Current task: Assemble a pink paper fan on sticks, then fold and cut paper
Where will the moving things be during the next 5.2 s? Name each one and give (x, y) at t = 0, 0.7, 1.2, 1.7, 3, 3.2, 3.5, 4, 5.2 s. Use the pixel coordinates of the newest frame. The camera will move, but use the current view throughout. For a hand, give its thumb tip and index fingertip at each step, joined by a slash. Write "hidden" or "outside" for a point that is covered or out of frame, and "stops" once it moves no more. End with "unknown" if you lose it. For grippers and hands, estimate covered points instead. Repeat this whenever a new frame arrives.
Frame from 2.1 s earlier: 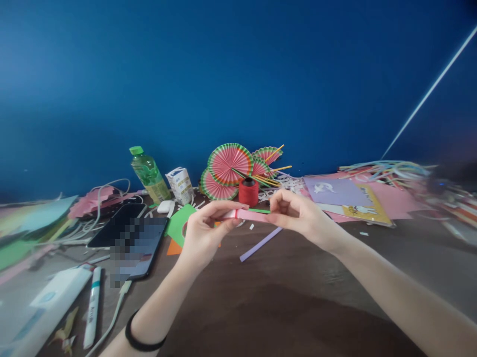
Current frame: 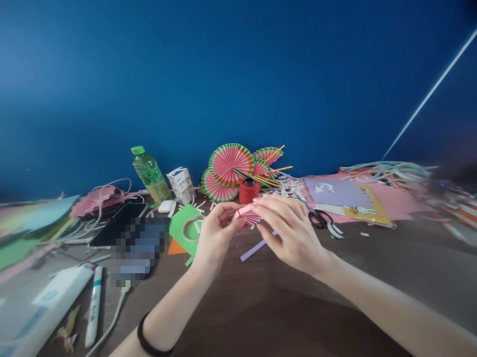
pink pleated paper fan: (248, 216) (252, 228) (246, 228) (246, 229) (249, 237) (249, 238) (251, 240) (254, 243) (241, 222)
white tape backing strip: hidden (253, 243) (254, 243) (253, 246) (259, 250) (259, 251) (261, 252) (266, 250) (255, 224)
left hand: (248, 217)/(240, 208) (256, 222)/(251, 212) (250, 220)/(245, 219) (251, 221)/(248, 218) (256, 225)/(249, 226) (256, 226)/(250, 226) (256, 228)/(249, 226) (254, 224)/(252, 222) (235, 210)/(235, 209)
right hand: (263, 225)/(250, 210) (254, 232)/(255, 212) (257, 229)/(251, 213) (256, 230)/(248, 207) (260, 234)/(255, 221) (261, 233)/(256, 221) (260, 234)/(259, 229) (262, 231)/(260, 222) (267, 228)/(269, 233)

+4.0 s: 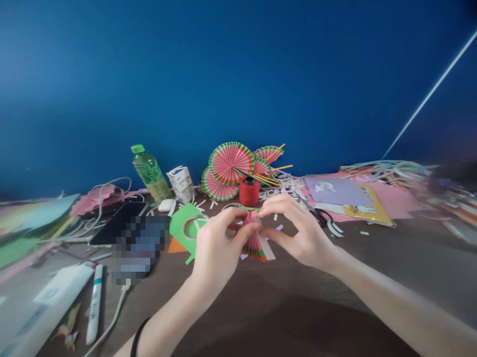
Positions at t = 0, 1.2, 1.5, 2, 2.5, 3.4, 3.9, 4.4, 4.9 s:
pink pleated paper fan: (255, 241) (242, 220) (228, 212) (231, 212) (240, 213) (247, 220) stops
purple paper stick: (277, 230) (277, 230) (277, 230) (277, 230) (254, 253) (277, 237) (274, 234) stops
white tape backing strip: (267, 248) (256, 222) (257, 222) hidden hidden hidden hidden hidden hidden
left hand: (255, 222)/(252, 220) (236, 209)/(235, 207) (221, 202)/(220, 201) (223, 203)/(221, 201) (229, 206)/(227, 201) (238, 212)/(238, 206) (240, 213)/(240, 207) stops
right hand: (263, 230)/(260, 220) (267, 226)/(270, 232) (276, 220)/(281, 219) (291, 206)/(285, 208) (259, 251)/(259, 253) (259, 219)/(261, 215) (258, 220)/(260, 215) stops

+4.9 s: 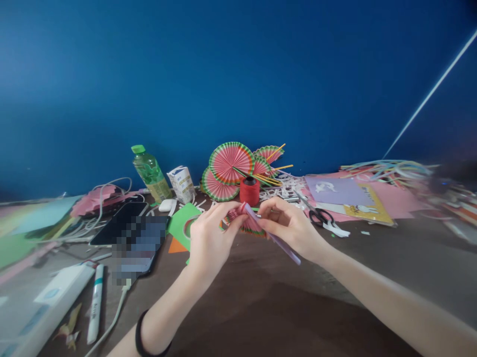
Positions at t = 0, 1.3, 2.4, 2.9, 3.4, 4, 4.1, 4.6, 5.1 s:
pink pleated paper fan: (248, 220) (244, 224) (243, 226) (244, 226) (245, 224) (248, 222) (244, 219) (222, 207) (226, 210)
purple paper stick: (273, 234) (261, 236) (252, 244) (254, 243) (258, 242) (245, 247) (237, 244) (207, 241) (202, 243)
green paper stick: (270, 211) (270, 211) (270, 211) (270, 211) (270, 211) (270, 211) (270, 211) (262, 210) (264, 199)
left hand: (242, 215)/(242, 208) (241, 209)/(239, 208) (244, 214)/(244, 210) (242, 214)/(244, 209) (243, 214)/(242, 205) (247, 217)/(249, 211) (242, 213)/(243, 207) (217, 203)/(217, 202) (221, 199)/(223, 201)
right hand: (257, 222)/(260, 218) (256, 223)/(250, 215) (246, 231)/(240, 218) (247, 230)/(243, 219) (248, 227)/(247, 221) (246, 235)/(249, 216) (247, 233)/(245, 215) (273, 207)/(267, 205) (272, 205)/(268, 203)

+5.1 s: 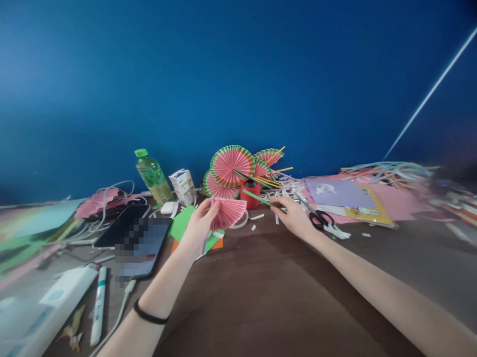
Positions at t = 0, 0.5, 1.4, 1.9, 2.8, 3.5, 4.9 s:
pink pleated paper fan: (227, 212) (230, 211) (231, 213) (231, 213) (231, 221) (228, 219) (227, 231)
purple paper stick: (205, 242) (212, 204) hidden hidden (205, 248) (220, 247) (226, 262)
green paper stick: (265, 201) (251, 206) (247, 210) (248, 210) (244, 215) (240, 214) (231, 229)
left hand: (222, 201)/(224, 203) (222, 204)/(223, 200) (224, 206)/(226, 201) (224, 205)/(225, 201) (237, 213)/(232, 213) (235, 206)/(230, 206) (230, 213)/(231, 211)
right hand: (273, 207)/(269, 205) (267, 214)/(253, 204) (263, 218)/(248, 209) (263, 218)/(247, 209) (263, 223)/(246, 214) (259, 226)/(243, 215) (246, 253)/(233, 235)

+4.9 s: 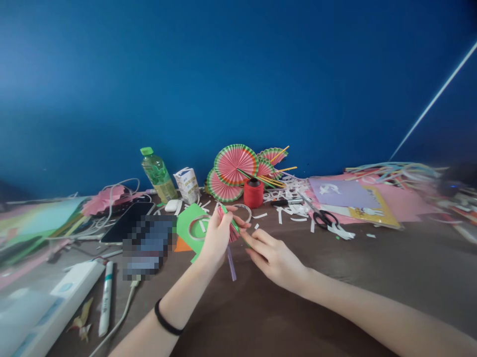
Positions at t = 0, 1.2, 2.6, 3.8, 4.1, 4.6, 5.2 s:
pink pleated paper fan: (231, 228) (241, 197) (240, 187) (238, 187) (236, 189) (233, 190) (237, 188)
purple paper stick: (230, 259) (206, 214) (252, 222) (251, 218) (253, 216) stops
green paper stick: (236, 226) (275, 203) (258, 228) stops
left hand: (235, 211)/(235, 209) (215, 214)/(212, 222) (252, 223)/(258, 221) (256, 223)/(257, 224) (252, 222)/(257, 223) (252, 226)/(256, 223) (254, 221)/(260, 227)
right hand: (250, 250)/(237, 233) (283, 199)/(274, 202) (256, 225)/(251, 222) (257, 228)/(254, 232) (259, 228)/(259, 233) (258, 231)/(254, 235) (259, 227)/(256, 230)

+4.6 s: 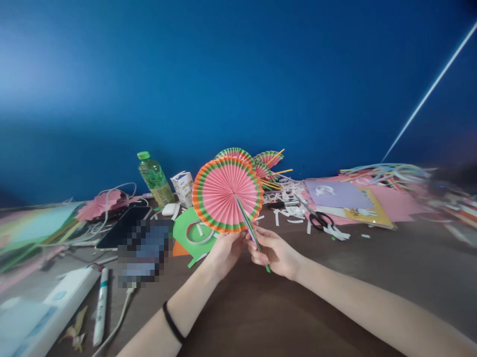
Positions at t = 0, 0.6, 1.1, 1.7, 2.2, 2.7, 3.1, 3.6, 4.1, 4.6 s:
pink pleated paper fan: (228, 194) (232, 192) (229, 196) (224, 192) (256, 197) (257, 196) (260, 198) (263, 198) stops
purple paper stick: (245, 220) (247, 217) (245, 222) (243, 227) (248, 259) (250, 259) (251, 261) (249, 260) hidden hidden
green paper stick: (253, 234) (254, 233) (252, 234) (247, 233) (248, 268) (250, 270) (250, 270) (246, 270) (246, 269) (247, 257)
left hand: (247, 229)/(251, 227) (249, 225)/(255, 231) (250, 223)/(260, 226) (247, 222)/(247, 224) (262, 232)/(255, 228) (263, 234)/(257, 232) (265, 235)/(258, 232) (264, 233)/(256, 234) (263, 234)/(252, 235) (262, 233)/(257, 231)
right hand: (253, 234)/(249, 238) (253, 231)/(251, 234) (252, 234)/(251, 239) (260, 222)/(260, 229) (256, 226)/(258, 233) (257, 225)/(260, 234) (259, 225)/(262, 237) (259, 223)/(259, 235) (261, 219)/(260, 221) (263, 217)/(266, 223)

